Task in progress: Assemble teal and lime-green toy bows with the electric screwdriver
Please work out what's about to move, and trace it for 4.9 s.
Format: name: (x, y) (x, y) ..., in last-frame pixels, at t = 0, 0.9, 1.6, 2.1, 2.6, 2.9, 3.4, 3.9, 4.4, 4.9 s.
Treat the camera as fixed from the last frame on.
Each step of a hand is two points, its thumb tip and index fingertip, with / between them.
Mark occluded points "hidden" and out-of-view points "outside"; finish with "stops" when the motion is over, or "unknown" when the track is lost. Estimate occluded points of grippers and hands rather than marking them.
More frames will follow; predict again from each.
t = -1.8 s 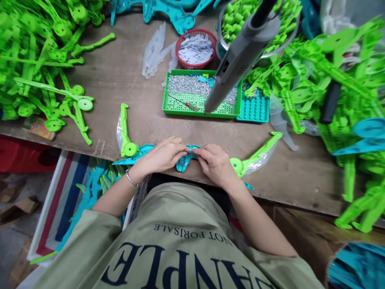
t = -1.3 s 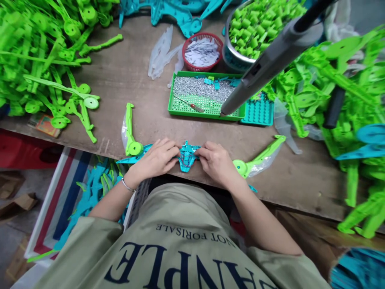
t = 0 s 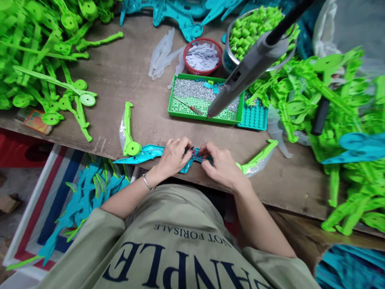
left hand: (190, 149)/(191, 150) (194, 159)/(201, 158) (198, 154)/(194, 157) (192, 160)/(196, 160) (192, 160)/(193, 157) (191, 165)/(194, 158) (193, 166)/(193, 156) (193, 167)/(192, 157) (195, 170)/(192, 157) (188, 160)/(189, 154)
right hand: (203, 159)/(199, 156) (199, 156)/(199, 153) (199, 153)/(201, 154) (203, 154)/(196, 152) (205, 152)/(201, 155) (205, 153)/(202, 157) (203, 151)/(195, 151) (198, 151)/(198, 149) (200, 151)/(196, 150) (197, 156)/(192, 158)

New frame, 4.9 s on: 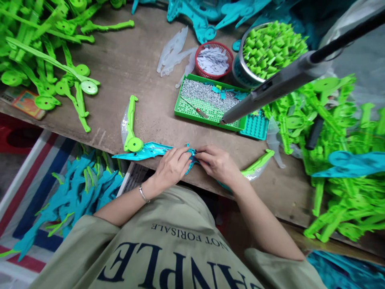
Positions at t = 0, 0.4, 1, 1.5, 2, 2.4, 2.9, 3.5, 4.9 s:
left hand: (190, 161)/(191, 155) (187, 154)/(190, 155) (189, 152)/(188, 154) (191, 155)/(188, 155) (193, 156)/(189, 158) (194, 155)/(190, 154) (190, 171)/(194, 160) (190, 173)/(193, 163) (187, 175)/(194, 158)
right hand: (198, 158)/(193, 159) (199, 160)/(193, 160) (199, 158)/(192, 159) (201, 158)/(190, 158) (201, 155)/(194, 159) (203, 154)/(197, 159) (201, 158)/(194, 158) (226, 156)/(219, 150) (215, 174)/(209, 168)

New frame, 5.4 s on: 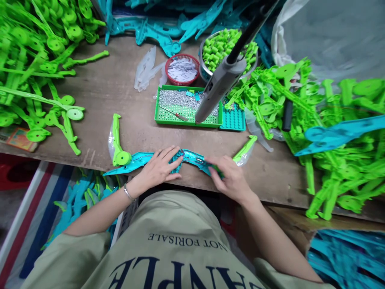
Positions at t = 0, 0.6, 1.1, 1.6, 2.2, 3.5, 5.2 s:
left hand: (179, 176)/(182, 158) (178, 171)/(182, 155) (179, 171)/(181, 155) (182, 173)/(180, 156) (184, 171)/(180, 155) (179, 166)/(183, 153) (186, 171)/(183, 154)
right hand: (211, 167)/(203, 161) (210, 165)/(206, 155) (204, 165)/(192, 157) (196, 162)/(183, 156) (191, 156)/(177, 152) (249, 164)/(243, 158) (160, 66)/(160, 41)

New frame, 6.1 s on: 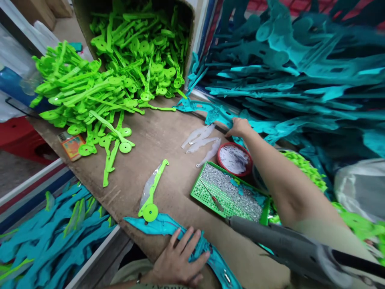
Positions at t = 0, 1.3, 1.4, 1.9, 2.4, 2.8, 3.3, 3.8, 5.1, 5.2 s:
teal bow cover shell: (215, 114) outside hidden (230, 254) (212, 230) stops
small lime-green spring button: hidden hidden hidden hidden hidden hidden hidden hidden (274, 266) (270, 278)
left hand: (204, 273)/(209, 251) (201, 263)/(211, 248) (201, 263)/(212, 248) (194, 259)/(201, 243) (196, 278)/(201, 259) (201, 288)/(211, 274) (201, 286)/(210, 272) (201, 287)/(209, 273) outside/(212, 273) outside/(213, 273)
right hand: (223, 136)/(229, 124) outside outside (207, 241)/(207, 241) (191, 247)/(187, 240) (227, 258)/(216, 242) (304, 231)/(292, 221) (241, 185)/(233, 181) (269, 257)/(265, 250) (264, 272)/(259, 264)

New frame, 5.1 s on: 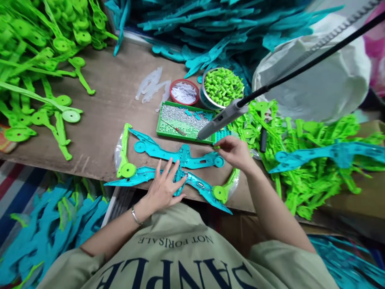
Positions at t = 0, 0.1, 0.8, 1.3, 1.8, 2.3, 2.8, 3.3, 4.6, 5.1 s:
small lime-green spring button: (216, 148) (215, 155) (230, 150) (227, 151) stops
small lime-green spring button: hidden hidden hidden hidden hidden hidden (236, 107) (156, 145) (144, 141) (141, 137)
right hand: (216, 148)/(214, 146) (214, 157)/(212, 156) (227, 152)/(223, 151) (225, 152)/(221, 153) (224, 152)/(218, 152) (230, 97)/(228, 89) (237, 109)/(238, 108) (160, 146)/(154, 152) (149, 144)/(141, 141) (237, 157)/(230, 153)

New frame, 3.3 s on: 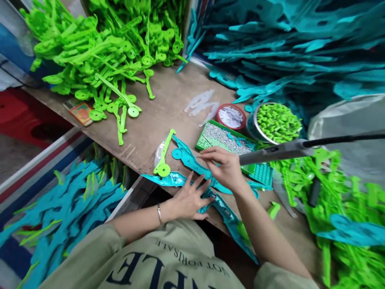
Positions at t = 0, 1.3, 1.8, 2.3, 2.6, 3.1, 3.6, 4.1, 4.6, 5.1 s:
teal bow cover shell: (209, 177) (209, 177) (209, 177) (213, 170) (223, 174) (260, 200) (262, 213) (241, 188) (221, 187) (213, 190)
small lime-green spring button: (199, 154) (184, 146) (183, 142) (183, 141) (193, 141) hidden hidden hidden hidden hidden
left hand: (207, 216)/(213, 198) (206, 213)/(213, 198) (204, 210)/(215, 195) (204, 209)/(216, 195) (205, 207)/(214, 194) (204, 206)/(214, 194) (205, 205)/(214, 193) (206, 206)/(214, 194) (205, 206)/(209, 195) (205, 211)/(207, 197)
right hand: (204, 157)/(197, 160) (189, 150)/(183, 146) (285, 197)/(276, 189) (236, 189)/(229, 174) (251, 193)/(241, 181) (287, 226)/(287, 212) (276, 237)/(268, 225) (253, 211)/(247, 184) (231, 203)/(228, 181) (222, 205)/(217, 185)

